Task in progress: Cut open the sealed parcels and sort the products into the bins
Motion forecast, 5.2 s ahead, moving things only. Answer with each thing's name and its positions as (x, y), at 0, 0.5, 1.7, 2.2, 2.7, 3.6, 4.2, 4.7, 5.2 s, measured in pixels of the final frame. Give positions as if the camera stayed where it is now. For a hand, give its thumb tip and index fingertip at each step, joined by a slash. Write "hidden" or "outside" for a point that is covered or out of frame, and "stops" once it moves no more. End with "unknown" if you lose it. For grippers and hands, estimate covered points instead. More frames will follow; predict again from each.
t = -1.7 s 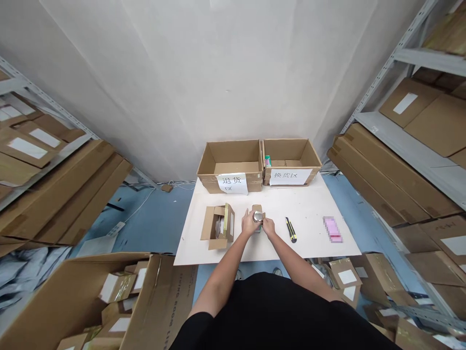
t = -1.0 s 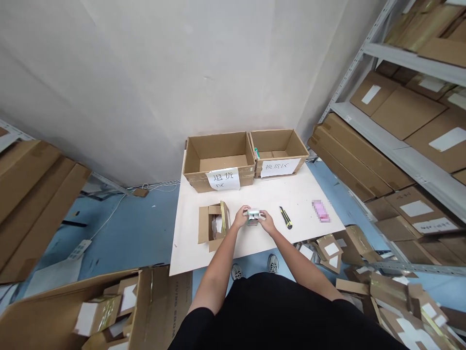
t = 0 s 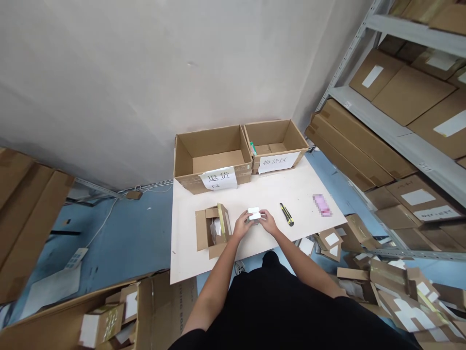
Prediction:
green and white packaged product: (254, 215) (258, 183) hidden hidden hidden hidden hidden hidden hidden
small cardboard box with paper filling: (213, 229) (213, 229) (215, 234) (236, 228) (338, 224) hidden hidden hidden hidden
left hand: (253, 222)/(252, 214) (256, 183)/(251, 178) (215, 248)/(212, 237) (230, 249)/(234, 242) (322, 245)/(331, 240) (277, 248)/(278, 234) outside outside outside
right hand: (258, 219)/(259, 214) (261, 182)/(261, 179) (217, 224)/(210, 215) (237, 253)/(240, 240) (334, 247)/(336, 245) (289, 239)/(284, 228) outside outside outside

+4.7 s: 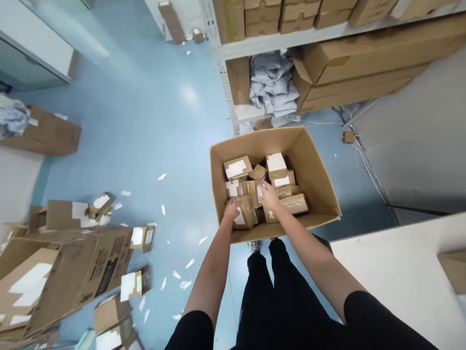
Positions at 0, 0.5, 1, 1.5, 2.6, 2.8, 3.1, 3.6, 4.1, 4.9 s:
small taped cardboard parcel: (243, 212) (245, 207) (264, 197) (407, 275) outside outside outside outside outside outside
left hand: (239, 211)/(238, 198) (239, 212)/(243, 203) (257, 202)/(262, 193) (384, 272)/(404, 266) outside outside outside outside outside outside
right hand: (261, 197)/(258, 185) (248, 213)/(246, 203) (269, 207)/(266, 195) (396, 287)/(412, 275) outside outside outside outside outside outside

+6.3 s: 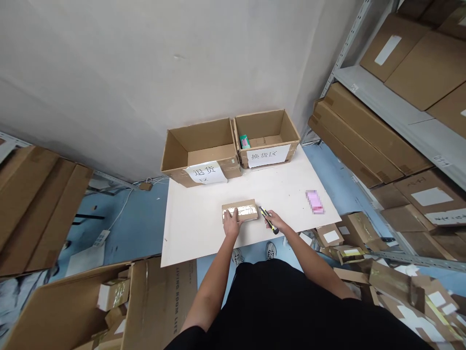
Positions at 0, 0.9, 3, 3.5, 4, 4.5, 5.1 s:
small taped cardboard parcel: (240, 212) (241, 211) (256, 210) (249, 213) (248, 210) stops
yellow and black utility knife: (269, 221) (264, 215) (268, 192) (273, 200) (278, 220) (278, 220) (262, 198)
left hand: (242, 219)/(235, 210) (243, 218)/(238, 208) (245, 221)/(249, 211) (254, 223)/(252, 209) (257, 219)/(250, 208) (256, 219)/(250, 207) (248, 225)/(238, 212)
right hand: (263, 212)/(266, 214) (259, 207)/(262, 212) (258, 194)/(264, 194) (265, 205)/(272, 204) (271, 211)/(273, 216) (270, 214)/(274, 218) (254, 200)/(260, 201)

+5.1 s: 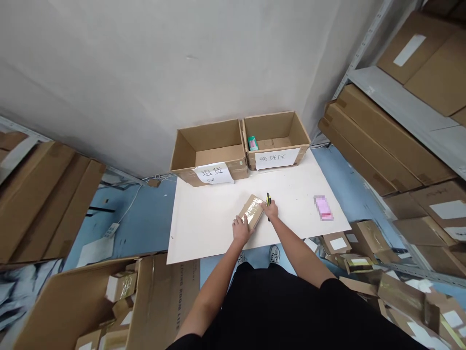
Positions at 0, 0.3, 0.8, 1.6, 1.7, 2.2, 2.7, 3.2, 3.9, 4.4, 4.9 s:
small taped cardboard parcel: (251, 214) (241, 213) (231, 212) (224, 216) (224, 217) (222, 217) (228, 217) (252, 212) stops
yellow and black utility knife: (269, 202) (260, 213) (242, 215) (222, 207) (221, 207) (222, 210) (240, 227) (282, 219) (276, 221) (276, 218) (284, 227)
left hand: (254, 229)/(244, 215) (236, 223)/(230, 215) (228, 234)/(226, 225) (224, 228)/(218, 209) (224, 228)/(218, 209) (223, 228)/(218, 208) (228, 228)/(221, 209) (257, 222)/(249, 209) (251, 217)/(249, 207) stops
right hand: (261, 204)/(267, 205) (258, 203)/(258, 208) (238, 205)/(238, 209) (219, 209)/(220, 204) (218, 208)/(219, 204) (220, 215)/(222, 209) (236, 231)/(236, 225) (275, 219)/(280, 218) (271, 209)/(272, 214) (270, 209)/(271, 213) (276, 216)/(277, 220)

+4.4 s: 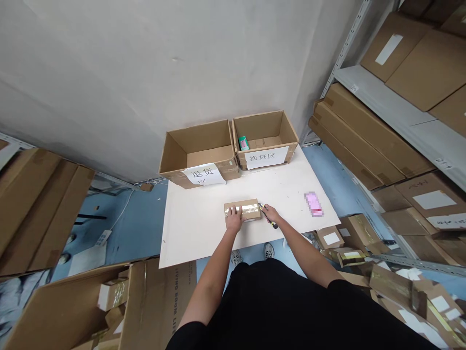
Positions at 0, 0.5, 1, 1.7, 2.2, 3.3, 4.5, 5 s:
yellow and black utility knife: (268, 216) (276, 224) (261, 199) (263, 201) (267, 220) (269, 220) hidden (286, 209)
left hand: (246, 217)/(241, 206) (246, 216)/(242, 207) (239, 221)/(239, 213) (248, 226)/(243, 212) (250, 220)/(243, 208) (250, 219)/(243, 207) (245, 217)/(236, 208) (227, 218)/(223, 208)
right hand: (262, 207)/(263, 210) (268, 214)/(269, 218) (251, 199)/(260, 197) (257, 201)/(262, 200) (262, 211)/(264, 216) (261, 209)/(264, 214) unknown

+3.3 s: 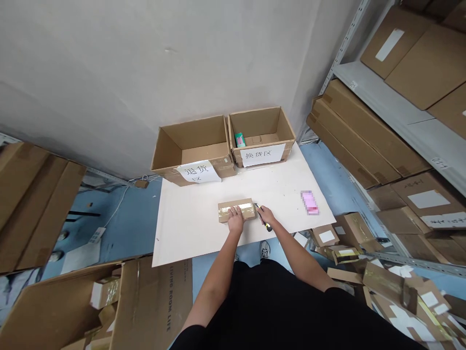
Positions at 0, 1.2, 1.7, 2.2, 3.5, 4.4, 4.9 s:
small taped cardboard parcel: (236, 210) (228, 210) (230, 209) (214, 211) (214, 215) (213, 219) (211, 218)
yellow and black utility knife: (264, 219) hidden (281, 208) stops
left hand: (245, 218)/(238, 206) (240, 215)/(231, 207) (221, 217)/(218, 207) (212, 217)/(204, 213) (205, 229)/(208, 231) (209, 239)/(209, 235) (210, 238)/(211, 235)

